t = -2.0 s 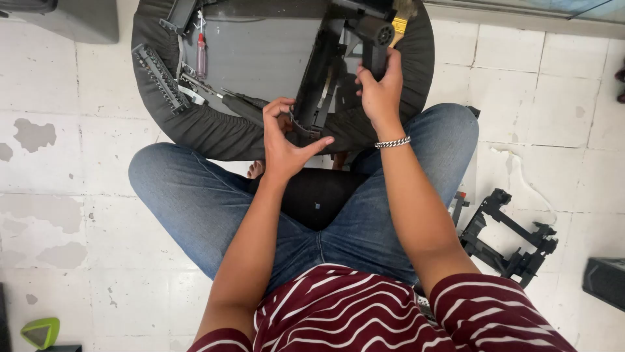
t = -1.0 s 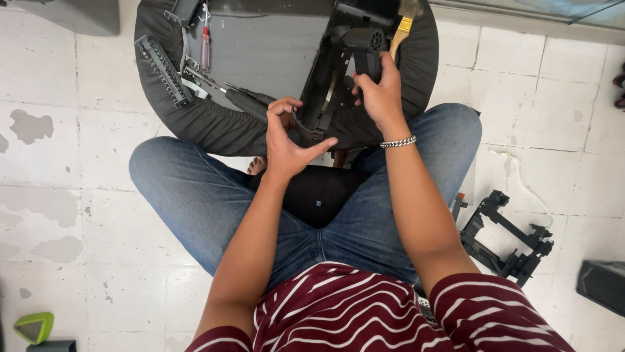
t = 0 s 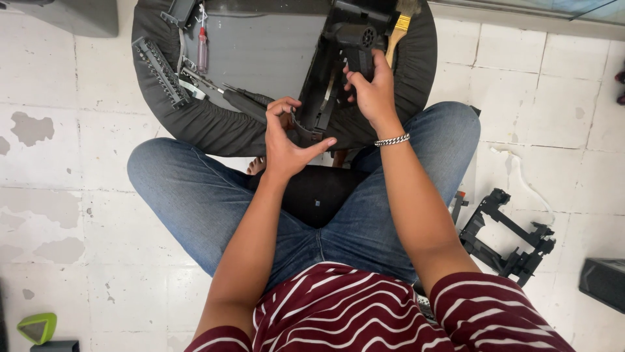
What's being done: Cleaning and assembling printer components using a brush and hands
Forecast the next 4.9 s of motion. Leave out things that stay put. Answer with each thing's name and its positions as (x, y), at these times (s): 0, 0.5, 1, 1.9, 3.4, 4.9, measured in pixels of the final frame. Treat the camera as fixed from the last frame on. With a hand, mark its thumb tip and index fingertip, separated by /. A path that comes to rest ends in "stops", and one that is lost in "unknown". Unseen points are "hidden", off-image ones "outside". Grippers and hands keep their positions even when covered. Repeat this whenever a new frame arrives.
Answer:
black handheld air blower: (358, 46) (357, 44) (361, 42) (349, 44) (353, 38) (344, 42)
right hand: (351, 75)/(355, 56) (350, 68)/(354, 54) (372, 57)/(356, 54) (360, 48)/(345, 56) (361, 44)/(348, 51) (348, 48)/(342, 48)

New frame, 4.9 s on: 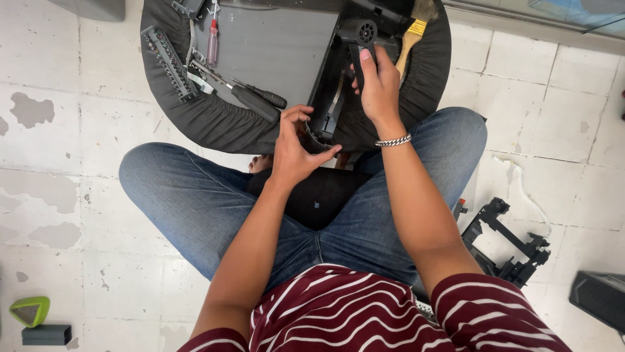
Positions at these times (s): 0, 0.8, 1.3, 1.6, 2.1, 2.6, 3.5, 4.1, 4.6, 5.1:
black handheld air blower: (360, 45) (363, 42) (364, 40) (364, 35) (369, 33) (377, 33) (383, 34) (382, 37) (369, 128) (384, 87)
left hand: (339, 147)/(307, 121) (340, 147)/(307, 121) (339, 148)/(307, 120) (339, 148)/(307, 121) (339, 148)/(307, 122) (339, 148)/(307, 121) (340, 149)/(304, 120) (340, 147)/(304, 119) (333, 134)/(303, 107) (323, 130)/(297, 99)
right hand: (364, 52)/(357, 50) (378, 45)/(357, 59) (379, 46)/(359, 55) (375, 40)/(358, 45) (378, 36)/(361, 46) (387, 34)/(369, 48) (395, 43)/(373, 42) (392, 49)/(372, 47) (383, 127)/(364, 121) (398, 88)/(381, 86)

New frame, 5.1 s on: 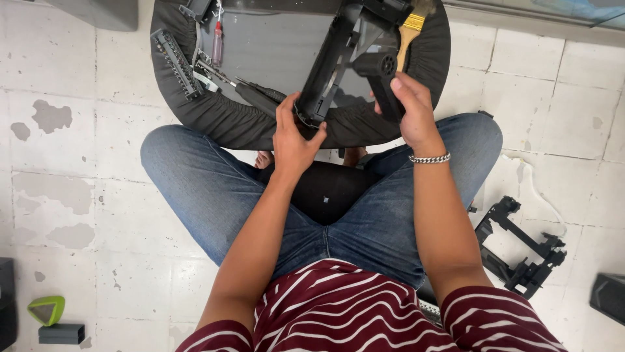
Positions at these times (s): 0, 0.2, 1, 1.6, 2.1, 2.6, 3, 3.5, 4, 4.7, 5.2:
black handheld air blower: (380, 78) (380, 69) (359, 114) stops
long black plastic printer housing: (334, 52) (335, 53) (331, 52) (333, 54) (336, 57) (329, 61) (331, 64) (329, 66) (327, 63) (324, 63) (322, 61)
yellow wooden-handled paintbrush: (409, 32) (409, 32) (409, 32) (392, 11) (382, 32) (349, 31) (347, 37) (355, 17) (340, 17) (339, 2) outside
left hand: (323, 124)/(297, 94) (320, 124)/(297, 94) (321, 120)/(296, 90) (343, 137)/(316, 117) (345, 136)/(321, 128) (331, 137)/(306, 126) (331, 142)/(306, 133) (326, 144)/(302, 135) stops
right hand: (394, 80)/(378, 79) (381, 88)/(381, 71) (359, 102)/(375, 90) (401, 36)/(404, 15) (394, 50)/(388, 39) (363, 44)/(355, 29) (365, 46)/(352, 37) (367, 30)/(364, 10) (360, 30)/(350, 23) (359, 17)/(348, 11) (356, 12)/(347, 4)

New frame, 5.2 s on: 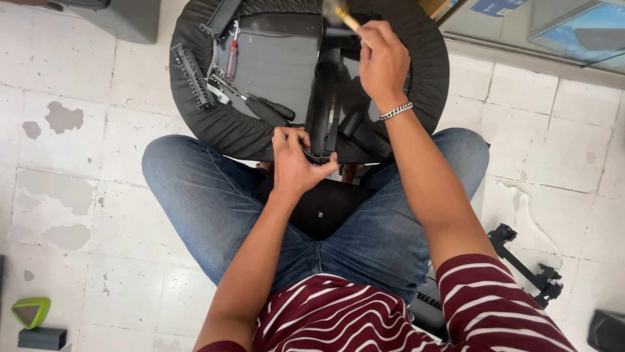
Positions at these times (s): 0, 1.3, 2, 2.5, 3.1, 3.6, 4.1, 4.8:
long black plastic printer housing: (331, 80) (340, 62) (341, 69) (341, 72) (338, 69) (338, 70) (336, 72) (335, 66)
yellow wooden-handled paintbrush: (349, 20) (397, 17) (378, 37) (368, 45) (332, 94) (336, 92) (331, 96) (331, 87)
left hand: (332, 155)/(305, 145) (306, 150)/(339, 128) (319, 151)/(330, 125) (322, 144)/(304, 111) (316, 137)/(296, 104) (317, 141)/(303, 107) (313, 140)/(300, 105) (310, 140)/(298, 106)
right hand: (366, 39)/(357, 31) (409, 36)/(409, 26) (394, 46)/(398, 44) (375, 59)/(377, 46) (344, 102)/(339, 96) (347, 98)/(343, 92) (340, 101)/(336, 97) (339, 94)/(335, 92)

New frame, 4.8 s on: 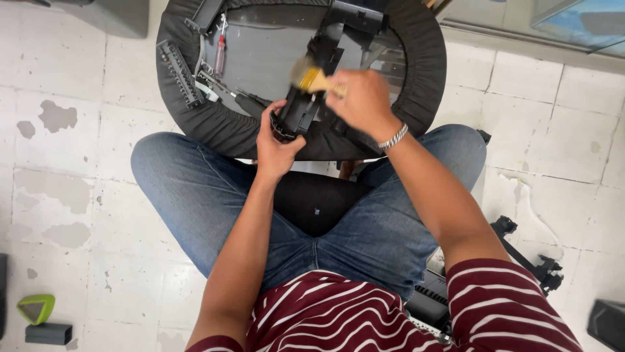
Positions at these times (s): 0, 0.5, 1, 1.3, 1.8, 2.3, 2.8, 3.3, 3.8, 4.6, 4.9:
yellow wooden-handled paintbrush: (319, 82) (325, 65) (321, 87) (327, 75) (327, 66) (327, 74) (336, 40) (335, 47) (342, 36) (333, 59) (299, 117)
left hand: (300, 138)/(286, 103) (299, 135)/(284, 102) (301, 135)/(273, 94) (300, 135)/(274, 95) (300, 137)/(277, 98) (302, 139)/(280, 100) (305, 142)/(285, 102) (301, 138)/(283, 103) (301, 139)/(283, 103) (291, 119)/(268, 98) (299, 124)/(269, 97)
right hand: (328, 89)/(324, 88) (336, 76)/(331, 74) (324, 101)/(329, 92) (332, 87)/(331, 80) (337, 75)/(336, 67) (339, 83)/(336, 79) (347, 58)/(354, 56) (353, 60)/(346, 50) (362, 52)/(351, 41) (351, 73)/(342, 69) (315, 122)/(315, 126)

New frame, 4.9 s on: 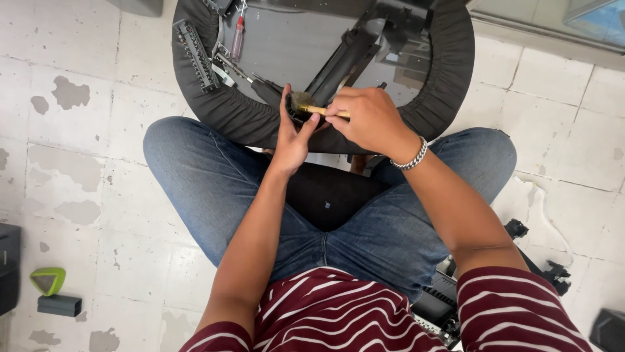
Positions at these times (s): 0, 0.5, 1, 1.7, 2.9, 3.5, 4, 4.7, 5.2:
long black plastic printer housing: (350, 56) (368, 62) (370, 56) (364, 62) (362, 60) (357, 55) (352, 52) (350, 54) (327, 53)
yellow wooden-handled paintbrush: (316, 110) (325, 106) (337, 87) (324, 106) (338, 115) (363, 71) (333, 103) (401, 25) (439, 36)
left hand: (315, 116)/(285, 87) (324, 130)/(301, 89) (323, 126)/(304, 87) (320, 128)/(295, 87) (323, 126)/(309, 84) (321, 123)/(307, 87) (318, 124)/(301, 83) (323, 131)/(307, 94) (318, 123)/(295, 101)
right hand: (332, 115)/(333, 120) (345, 113)/(345, 108) (355, 91)/(359, 93) (344, 111)/(346, 110) (355, 116)/(355, 115) (377, 80)/(378, 75) (349, 104)/(350, 99) (404, 44)/(412, 36) (442, 62)/(446, 47)

